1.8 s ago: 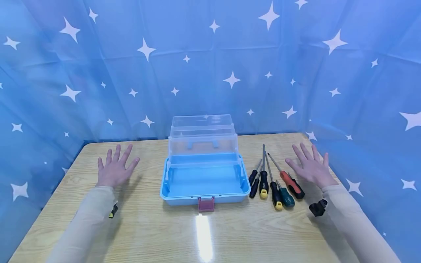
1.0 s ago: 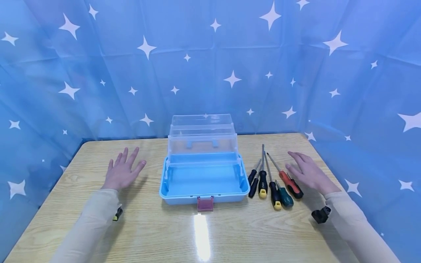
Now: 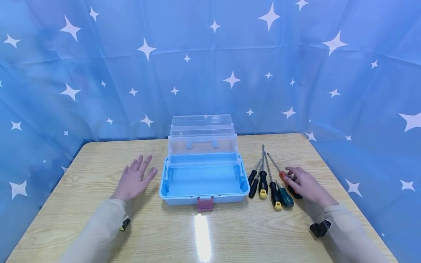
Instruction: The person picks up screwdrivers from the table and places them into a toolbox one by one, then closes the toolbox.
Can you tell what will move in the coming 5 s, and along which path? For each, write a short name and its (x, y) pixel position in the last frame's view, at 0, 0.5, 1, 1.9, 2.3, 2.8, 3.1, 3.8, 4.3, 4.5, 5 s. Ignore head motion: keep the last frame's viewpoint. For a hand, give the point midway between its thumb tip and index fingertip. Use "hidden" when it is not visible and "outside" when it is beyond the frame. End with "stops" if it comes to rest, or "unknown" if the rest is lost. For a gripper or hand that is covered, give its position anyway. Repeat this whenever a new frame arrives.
red-handled screwdriver: (284, 175) (284, 176) (284, 174) (289, 166) (285, 165) (283, 163) (279, 163) (272, 164) (262, 165) (258, 166) (249, 167)
left hand: (158, 163) (163, 167) (168, 171) (175, 175) (177, 176) (178, 176) unknown
right hand: (290, 173) (288, 178) (292, 176) (297, 168) (296, 168) (294, 166) (291, 166) (283, 167) (272, 168) (269, 169) (261, 170)

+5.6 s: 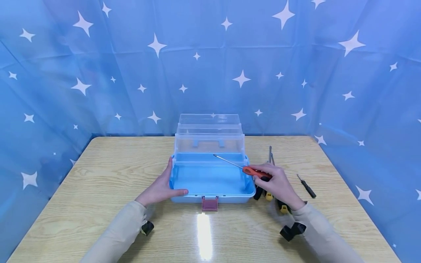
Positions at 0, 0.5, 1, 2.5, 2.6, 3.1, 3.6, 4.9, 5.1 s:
red-handled screwdriver: (246, 169) (240, 170) (235, 171) (220, 176) (218, 177) (215, 180) (214, 184) (219, 192) (219, 192)
right hand: (258, 173) (252, 172) (246, 174) (231, 178) (230, 179) (225, 182) (224, 185) (227, 187) (230, 188)

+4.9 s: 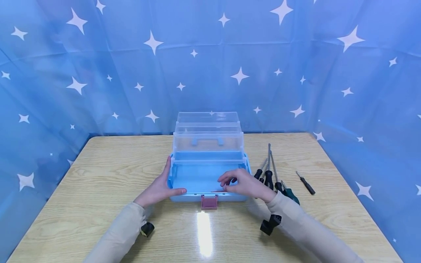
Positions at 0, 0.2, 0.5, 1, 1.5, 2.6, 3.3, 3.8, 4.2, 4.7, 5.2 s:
right hand: (226, 186) (229, 186) (234, 184) (242, 180) (251, 178) (275, 176) (275, 176) (275, 177) (273, 177) (273, 176) (275, 173)

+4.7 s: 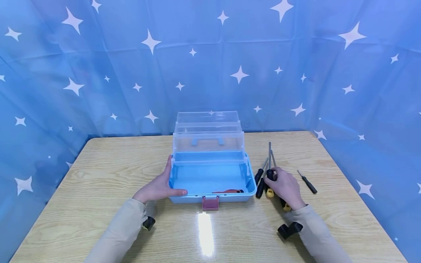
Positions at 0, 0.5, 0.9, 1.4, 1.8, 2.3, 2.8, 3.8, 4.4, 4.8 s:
long black and yellow screwdriver: (270, 172) (270, 171) (274, 166) (278, 165) (281, 163) (285, 160) (286, 158) (286, 156) (283, 154) (279, 155)
right hand: (274, 175) (276, 173) (282, 170) (287, 167) (290, 165) (294, 162) (294, 159) (295, 157) (294, 156) (290, 157)

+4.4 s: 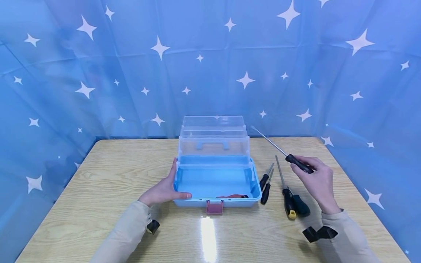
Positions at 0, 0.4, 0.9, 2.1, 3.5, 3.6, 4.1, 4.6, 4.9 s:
long black and yellow screwdriver: (289, 158) (285, 159) (278, 161) (263, 167) (246, 177) (244, 178) (234, 183) (228, 185) (227, 186)
right hand: (300, 161) (296, 162) (290, 164) (274, 170) (258, 180) (257, 182) (246, 185) (241, 186) (238, 187)

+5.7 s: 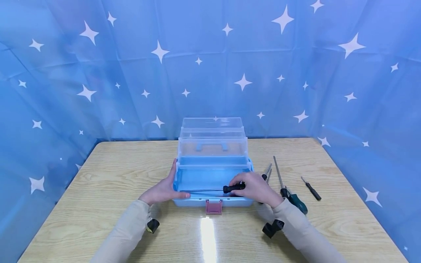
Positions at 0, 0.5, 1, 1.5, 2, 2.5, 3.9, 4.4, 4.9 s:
long black and yellow screwdriver: (284, 190) (284, 190) (284, 190) (284, 190) (284, 190) (284, 190) (282, 181) (287, 173) (288, 170)
right hand: (235, 190) (238, 186) (260, 180) (273, 180) (278, 185) (286, 189) (289, 187) (293, 178) (297, 175)

